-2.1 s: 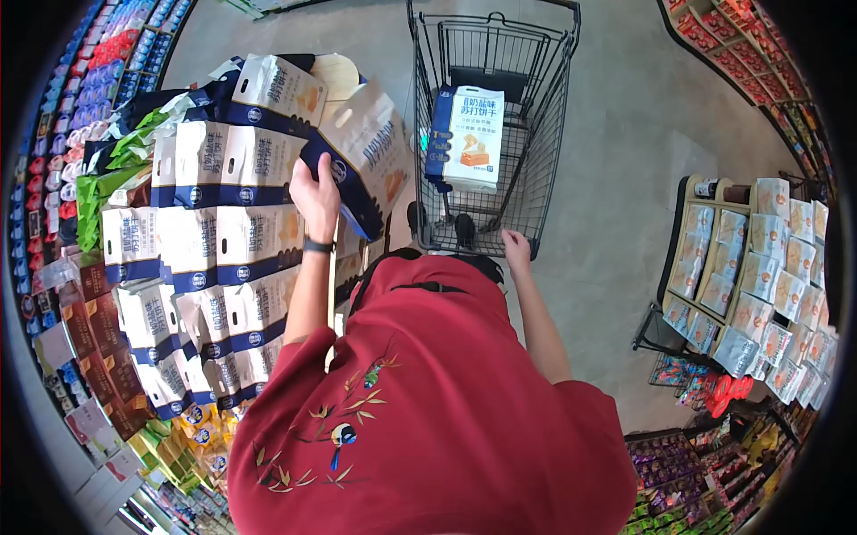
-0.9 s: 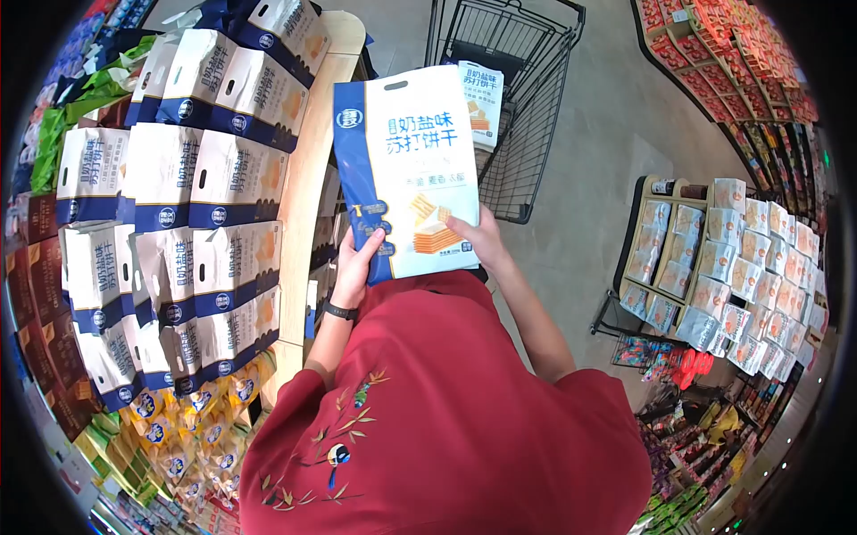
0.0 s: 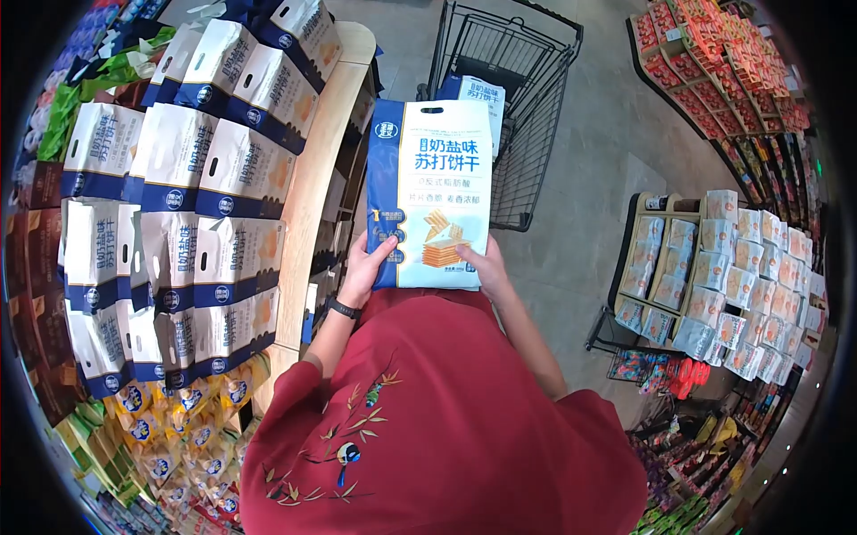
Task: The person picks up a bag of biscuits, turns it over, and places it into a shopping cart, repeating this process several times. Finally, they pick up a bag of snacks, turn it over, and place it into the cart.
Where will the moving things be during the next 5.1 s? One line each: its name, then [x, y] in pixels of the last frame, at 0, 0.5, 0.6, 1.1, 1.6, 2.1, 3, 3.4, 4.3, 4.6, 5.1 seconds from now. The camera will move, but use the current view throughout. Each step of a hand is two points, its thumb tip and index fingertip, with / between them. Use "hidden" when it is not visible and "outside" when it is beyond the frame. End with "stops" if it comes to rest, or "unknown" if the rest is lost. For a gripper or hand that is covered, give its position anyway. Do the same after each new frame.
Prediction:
white and blue soda biscuit bag: [428, 194] [444, 190] [437, 190] [460, 209] [475, 146] [455, 124] [476, 118] stops
black wire shopping cart: [509, 120] [509, 120] [509, 120] [509, 120] [509, 120] [509, 120] [509, 120] [484, 117] [464, 173] [464, 206] [488, 258]
left hand: [395, 239]/[394, 225] [413, 230]/[410, 221] [410, 229]/[407, 219] [423, 237]/[421, 229] [411, 249]/[413, 248] [375, 263]/[376, 258] [381, 332]/[390, 328] [383, 346]/[387, 340] [344, 395]/[348, 394] [339, 388]/[343, 386] [358, 394]/[360, 392]
right hand: [457, 247]/[461, 226] [475, 238]/[473, 224] [474, 235]/[472, 217] [491, 236]/[487, 226] [512, 156]/[511, 149] [492, 128]/[492, 124] [480, 181]/[489, 175] [467, 222]/[473, 221] [455, 267]/[460, 250] [452, 299]/[456, 288] [474, 347]/[478, 343]

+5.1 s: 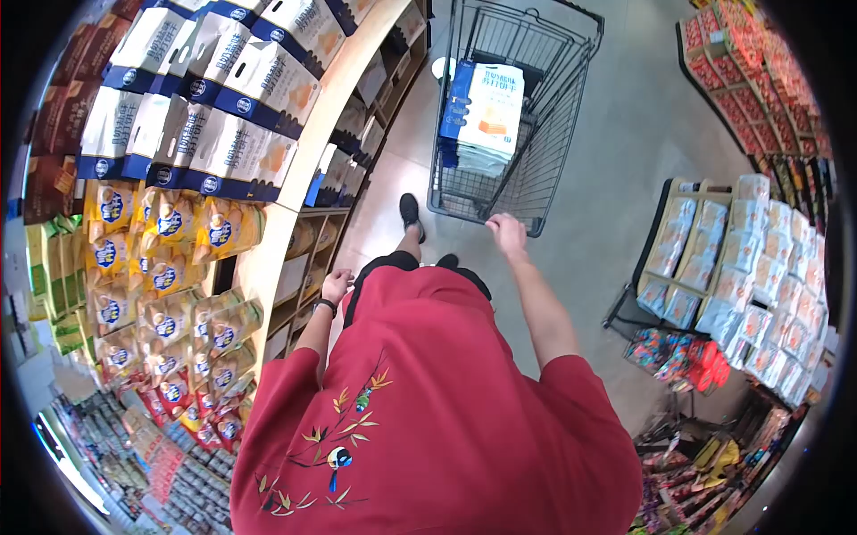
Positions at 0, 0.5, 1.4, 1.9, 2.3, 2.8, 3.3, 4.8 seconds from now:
white and blue soda biscuit bag: [482, 107] [482, 107] [482, 107] [482, 107] [499, 137] [511, 135] [522, 91] [248, 163]
black wire shopping cart: [512, 118] [515, 157] [520, 152] [506, 75] stops
left hand: [347, 269]/[351, 271] [347, 296]/[345, 297] [331, 258]/[333, 260] [334, 193]/[339, 194] [323, 204]/[329, 203] [350, 217]/[355, 220] [348, 197]/[349, 196] [260, 186]/[251, 188]
right hand: [488, 223]/[493, 221] [532, 262]/[544, 258] [525, 268]/[517, 277] [536, 219]/[550, 226] [541, 158]/[564, 168] [524, 141]/[525, 149] [552, 118]/[550, 106] [265, 153]/[254, 144]

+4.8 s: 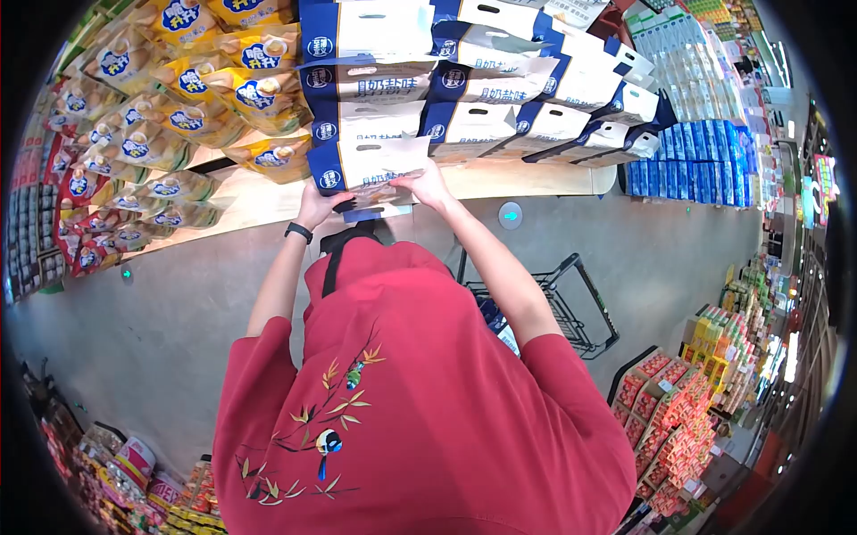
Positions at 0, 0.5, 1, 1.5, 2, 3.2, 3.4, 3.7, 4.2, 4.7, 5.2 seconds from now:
white and blue soda biscuit bag: [371, 167] [368, 155] [366, 156] [353, 158] stops
white and blue soda biscuit bag: hidden hidden hidden [508, 347] [493, 356] [500, 356] [510, 359] [557, 362] [530, 247] [487, 196] [477, 165]
left hand: [352, 195]/[343, 179] [346, 181]/[324, 164] [347, 183]/[335, 180] [339, 204]/[318, 195] [370, 228]/[361, 232] [405, 276]/[397, 272] [417, 272]/[412, 267] [467, 289]/[466, 278] [498, 267]/[498, 246] [458, 212]/[444, 187] [469, 152]/[461, 146]
right hand: [392, 186]/[394, 162] [390, 176]/[400, 165] [411, 193]/[427, 181] [501, 314]/[509, 312] [493, 385]/[496, 391] [505, 368]/[508, 361] [511, 373]/[520, 368] [554, 389]/[566, 379] [536, 285]/[547, 263] [494, 219]/[500, 197] [488, 180]/[490, 161]

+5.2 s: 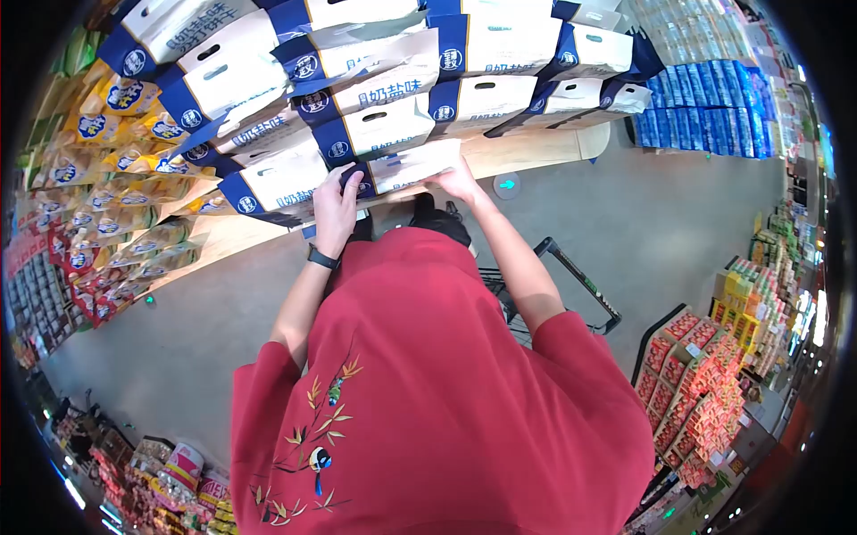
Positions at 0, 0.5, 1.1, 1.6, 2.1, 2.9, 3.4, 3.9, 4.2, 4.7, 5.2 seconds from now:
white and blue soda biscuit bag: [399, 170] [376, 145] stops
white and blue soda biscuit bag: [475, 336] [475, 336] [475, 336] [475, 336] [475, 336] [465, 332] [471, 334] [474, 334] [470, 333] [477, 337] [511, 355]
left hand: [359, 173]/[355, 165] [351, 159]/[343, 160] [349, 159]/[334, 155] [336, 173]/[313, 154] [407, 215]/[407, 202] [439, 298]/[438, 294] [439, 314]/[435, 308] [436, 312]/[431, 305] [433, 307]/[429, 302] [446, 304]/[442, 299] [453, 299]/[452, 294]
right hand: [419, 181]/[420, 158] [413, 172]/[421, 147] [423, 174]/[425, 161] [475, 234]/[480, 227] [478, 341]/[479, 338] [484, 359]/[491, 365] [484, 352]/[486, 354] [488, 348]/[485, 348] [486, 346]/[486, 341] [485, 355]/[488, 347] [507, 375]/[517, 371]

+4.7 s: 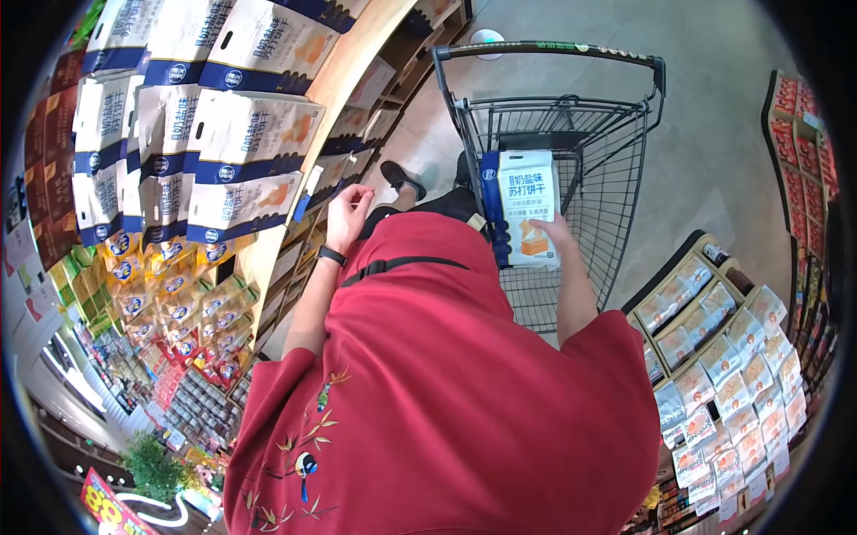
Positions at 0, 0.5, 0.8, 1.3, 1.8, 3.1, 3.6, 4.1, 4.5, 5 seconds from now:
white and blue soda biscuit bag: [521, 207] [557, 206] [603, 180] [351, 68] [285, 59] [266, 57] [278, 57] stops
left hand: [370, 194]/[370, 192] [369, 184]/[371, 180] [388, 185]/[389, 164] [282, 125]/[274, 95] [228, 96]/[228, 89] [227, 67]/[223, 74] [217, 44]/[202, 41] unknown
right hand: [530, 223]/[535, 211] [556, 234]/[573, 222] [602, 238]/[623, 216] [378, 115]/[390, 74] [301, 57]/[308, 29] [311, 35]/[319, 20] [391, 37]/[397, 23] [429, 90]/[437, 61] [485, 196]/[517, 181] [500, 153]/[529, 138]

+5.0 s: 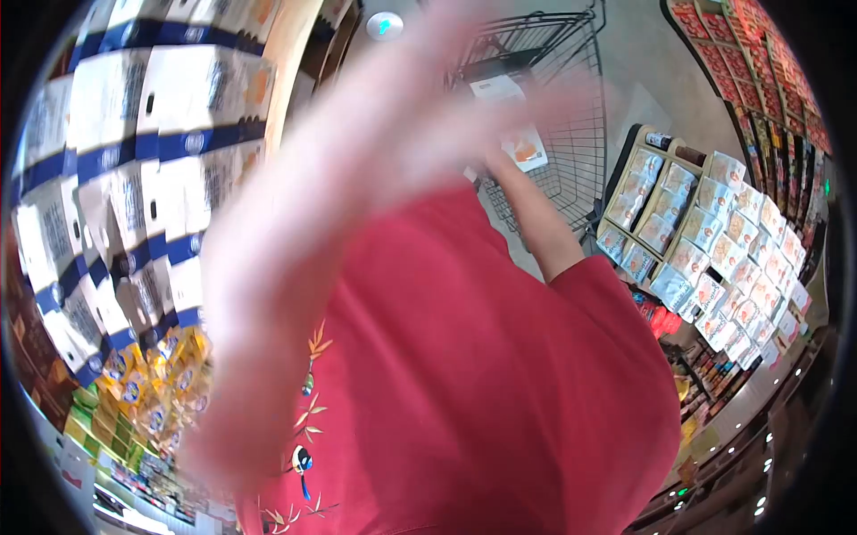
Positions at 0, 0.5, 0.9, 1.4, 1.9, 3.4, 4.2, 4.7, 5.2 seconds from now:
white and blue soda biscuit bag: [509, 124] [507, 102] [510, 90] [504, 83] [510, 80] outside outside outside outside
left hand: [174, 255]/[375, 68] [340, 161]/[336, 162] [344, 171]/[337, 174] [387, 110]/[383, 112] [332, 154]/[333, 155] [286, 12]/[262, 11] [213, 5]/[193, 17] [183, 17]/[179, 23] outside
right hand: [455, 121]/[476, 99] [532, 123]/[549, 124] [526, 91]/[532, 95] [520, 86]/[518, 86] [520, 95]/[524, 87] outside outside outside outside

